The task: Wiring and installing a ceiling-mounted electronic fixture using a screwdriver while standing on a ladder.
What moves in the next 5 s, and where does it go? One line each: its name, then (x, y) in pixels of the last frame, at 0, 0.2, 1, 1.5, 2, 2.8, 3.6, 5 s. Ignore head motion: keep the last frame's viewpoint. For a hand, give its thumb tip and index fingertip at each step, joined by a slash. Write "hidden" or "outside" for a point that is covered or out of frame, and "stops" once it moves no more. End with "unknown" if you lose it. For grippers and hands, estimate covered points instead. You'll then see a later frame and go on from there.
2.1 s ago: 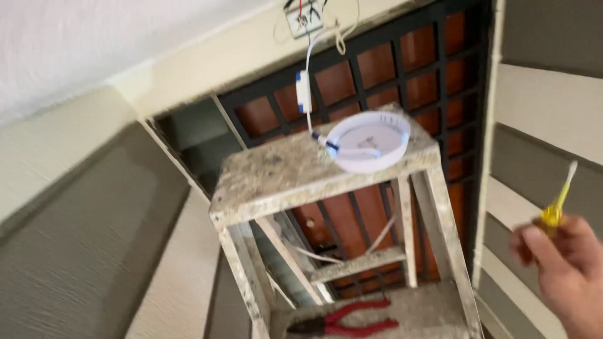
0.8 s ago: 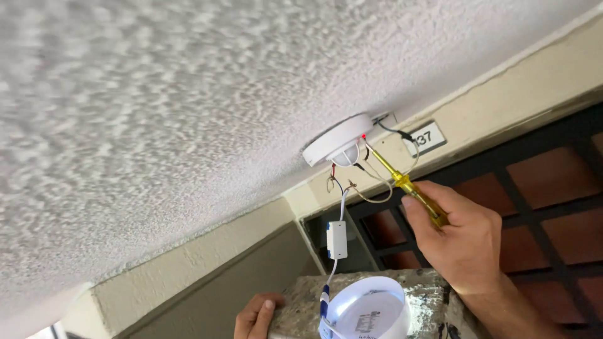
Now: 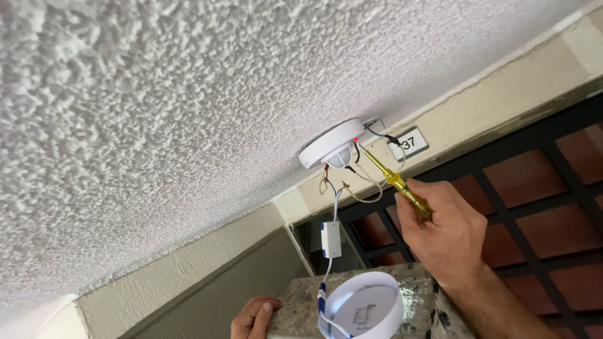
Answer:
yellow screwdriver: (395, 180) (397, 178) (397, 182) (391, 185) (391, 187) (395, 183) (393, 183) (387, 191)
right hand: (403, 192)/(412, 185) (410, 189)/(413, 185) (399, 202)/(410, 187) (395, 199)/(398, 198) (394, 200)/(398, 193) (394, 197)/(406, 188) (400, 199)/(394, 182) (389, 207)/(391, 183)

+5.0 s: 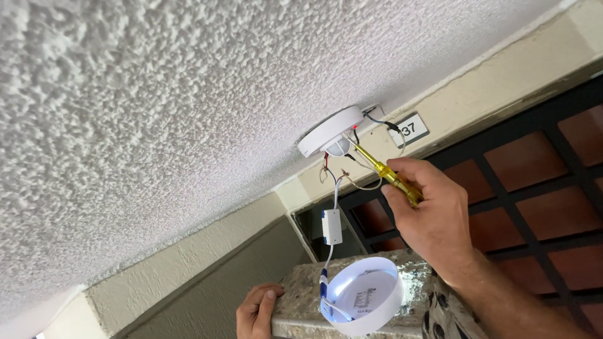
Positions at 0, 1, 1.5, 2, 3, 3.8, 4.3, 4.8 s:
yellow screwdriver: (386, 172) (384, 173) (379, 173) (379, 172) (381, 171) outside outside outside
left hand: (271, 288)/(285, 293) (273, 286)/(286, 291) (271, 285)/(286, 287) (270, 285)/(285, 288) (273, 282)/(285, 284) (289, 284)/(295, 286) (292, 297)/(294, 295) (310, 226)/(315, 222)
right hand: (389, 188)/(390, 163) (387, 191)/(390, 166) (382, 189)/(381, 167) (385, 185)/(383, 170) (387, 185)/(378, 174) unknown

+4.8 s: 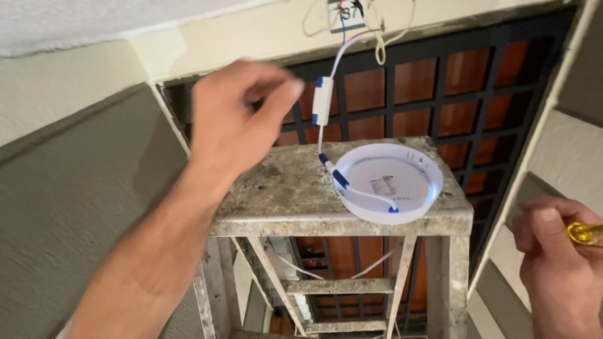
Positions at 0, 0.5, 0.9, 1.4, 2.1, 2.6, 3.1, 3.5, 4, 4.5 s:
yellow screwdriver: (582, 234) (478, 107) (393, 70) (413, 70) (396, 37) (413, 53) (376, 42) (403, 46) (405, 43) (407, 42)
long looped cream wire: (381, 49) (381, 49) (362, 44) (372, 50) (363, 49) (361, 49) (359, 46) (367, 52) stops
cream wire spliced to green lead: (311, 21) (311, 21) (311, 21) (311, 21) (311, 21) (311, 21) (311, 21) (311, 21) (311, 21) (281, 34)
left hand: (297, 86)/(296, 84) (309, 48)/(305, 74) (317, 56)/(325, 74) (328, 62)/(333, 68) (307, 49)/(322, 73) (294, 54)/(310, 79) (288, 55)/(303, 83) (290, 59)/(303, 87) (290, 59)/(302, 83) (293, 42)/(292, 30)
right hand: (544, 207)/(531, 213) (434, 89)/(435, 84) (361, 54)/(366, 52) (376, 58)/(376, 59) (361, 29)/(362, 21) (387, 27)/(385, 27) (356, 30)/(352, 23) (373, 32)/(371, 25) (368, 33)/(374, 23) (375, 33)/(375, 30)

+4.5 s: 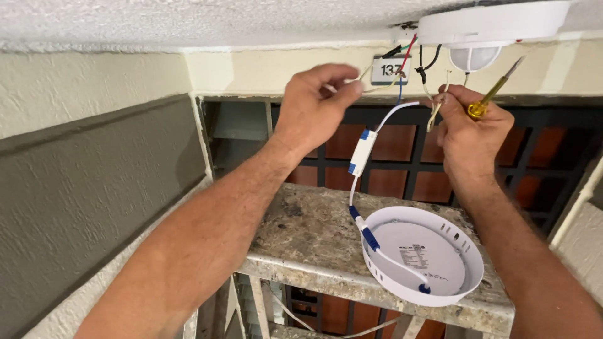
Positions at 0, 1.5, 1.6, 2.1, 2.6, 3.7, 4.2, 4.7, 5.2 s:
yellow screwdriver: (478, 109) (484, 112) (485, 112) (489, 110) (491, 110) (490, 114) (491, 115) (490, 115) (489, 120)
cream wire spliced to green lead: (359, 83) (371, 78) (368, 78) (359, 64) (377, 63) (399, 79) stops
left hand: (362, 90)/(362, 78) (360, 82)/(374, 73) (356, 81)/(370, 76) (359, 78)/(362, 74) (382, 72)/(388, 66) (397, 82)/(403, 76) (399, 82)/(404, 75) (398, 80)/(403, 75) (397, 77)/(401, 74)
right hand: (444, 94)/(443, 91) (452, 97)/(451, 94) (451, 97)/(450, 95) (456, 92)/(455, 92) (460, 92)/(463, 90) (459, 95)/(462, 91) stops

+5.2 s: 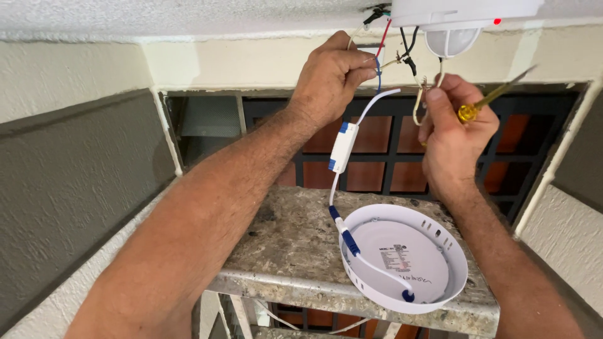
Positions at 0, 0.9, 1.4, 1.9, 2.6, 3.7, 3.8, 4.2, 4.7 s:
yellow screwdriver: (468, 112) (459, 108) (463, 113) (466, 112) (455, 109) (430, 94) (426, 94) (428, 92) (423, 92)
long looped cream wire: (418, 106) (412, 108) (412, 110) (413, 110) (404, 113) (382, 118) (379, 118) stops
cream wire spliced to green lead: (377, 66) (365, 72) (357, 77) (348, 70) (356, 71) (361, 75) (361, 77) (361, 77) (360, 91)
left hand: (373, 69)/(377, 65) (369, 74)/(374, 72) (366, 86)/(372, 70) (339, 57)/(344, 76) (368, 79)/(368, 75) (368, 76)/(370, 65) stops
right hand: (436, 90)/(441, 85) (424, 87)/(430, 75) (428, 89)/(434, 81) (433, 87)/(436, 77) (422, 86)/(423, 77) (395, 71)/(396, 67) (394, 72)/(394, 67) (396, 70)/(396, 65) (394, 67)/(395, 62)

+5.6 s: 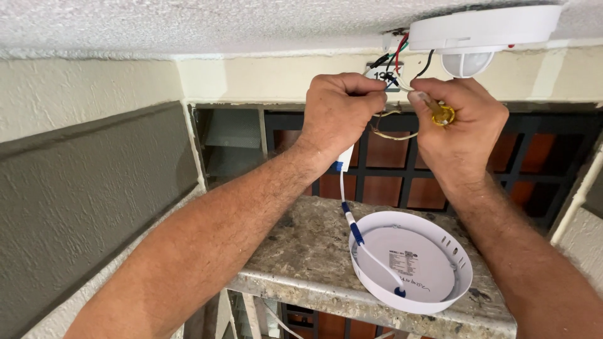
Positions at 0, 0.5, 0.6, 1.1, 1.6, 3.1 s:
yellow screwdriver: (442, 115) (449, 120) (453, 123) stops
long looped cream wire: (394, 137) (397, 138) (401, 139) (408, 139) (405, 140) (404, 135)
cream wire spliced to green lead: (379, 110) (381, 112) (383, 113) (366, 106) (362, 96) (373, 85)
left hand: (385, 97)/(389, 87) (385, 94)/(390, 88) (387, 95)/(391, 89) (369, 78)/(371, 73) (365, 99)/(361, 95) (385, 87)/(372, 101)
right hand: (414, 93)/(414, 84) (423, 95)/(421, 87) (426, 98)/(424, 90) (428, 100)/(428, 93) (426, 99)/(424, 92) (420, 104)/(427, 93)

